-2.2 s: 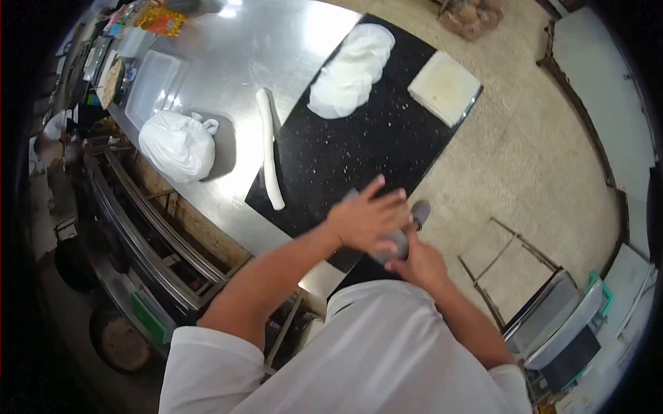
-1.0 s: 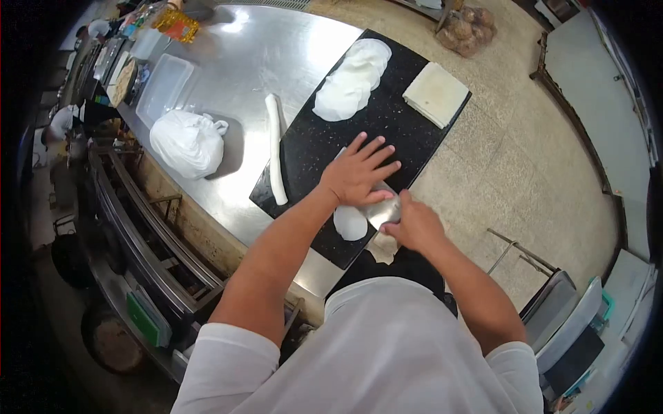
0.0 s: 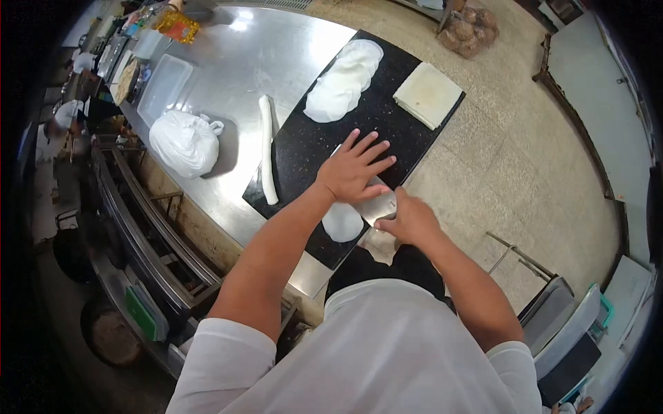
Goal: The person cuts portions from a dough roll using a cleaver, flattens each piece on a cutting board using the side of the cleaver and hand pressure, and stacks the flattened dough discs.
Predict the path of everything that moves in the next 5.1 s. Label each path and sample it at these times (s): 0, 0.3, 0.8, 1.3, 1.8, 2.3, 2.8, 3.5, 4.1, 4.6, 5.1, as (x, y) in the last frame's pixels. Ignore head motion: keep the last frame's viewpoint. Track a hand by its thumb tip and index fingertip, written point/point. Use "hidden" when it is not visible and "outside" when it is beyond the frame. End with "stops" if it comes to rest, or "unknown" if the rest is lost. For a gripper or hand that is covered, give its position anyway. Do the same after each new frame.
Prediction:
steel cleaver: (369, 195) (387, 221) (378, 224) (375, 225) (376, 259) (332, 206) (401, 173) (310, 191) (351, 229) (429, 118) (363, 242)
thin white dough disc: (342, 221) (342, 221) (342, 221) (342, 221) (345, 232) (333, 224) (311, 116) stops
left hand: (387, 193)/(392, 161) (409, 225)/(415, 195) (398, 221)/(406, 191) (393, 231)/(406, 198) (369, 228)/(352, 214) (330, 210)/(332, 199) (306, 120)/(294, 112) (269, 200)/(260, 197) (304, 231)/(296, 231) (376, 211)/(375, 178) (373, 230)/(383, 199)
right hand: (381, 223)/(397, 195) (401, 249)/(418, 226) (389, 245)/(407, 227) (384, 253)/(403, 232) (386, 293)/(407, 278) (363, 239)/(374, 223) (439, 204)/(444, 195) (348, 220)/(351, 215) (384, 260)/(386, 250) (441, 139)/(437, 151) (373, 250)/(385, 244)

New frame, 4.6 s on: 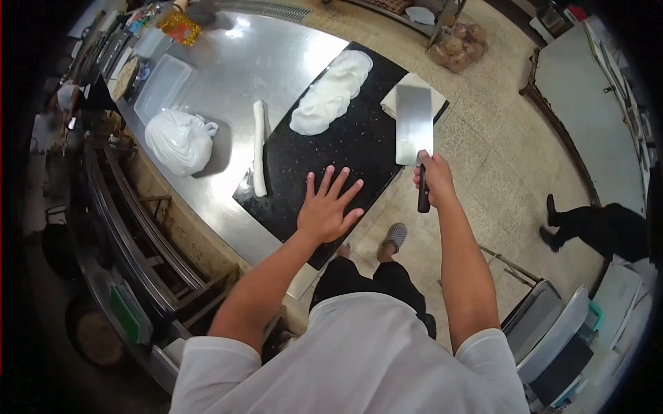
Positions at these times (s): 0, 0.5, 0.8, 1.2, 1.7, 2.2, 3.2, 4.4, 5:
steel cleaver: (413, 124) (348, 243) (353, 226) (347, 199) (350, 242) (346, 244) (376, 234) (370, 228) (382, 225)
left hand: (361, 212)/(361, 181) (358, 231)/(368, 201) (362, 224)/(373, 191) (364, 194)/(372, 162) (310, 230)/(310, 218) (313, 228)/(312, 218) (219, 262)/(214, 249) (256, 196)/(256, 193) (319, 222)/(319, 218)
right hand: (424, 144)/(420, 156) (358, 251)/(370, 246) (363, 242)/(374, 232) (357, 228)/(371, 209) (371, 276)/(383, 262) (364, 278)/(379, 263) (388, 269)/(404, 264) (386, 258)/(398, 252) (395, 258)/(405, 252)

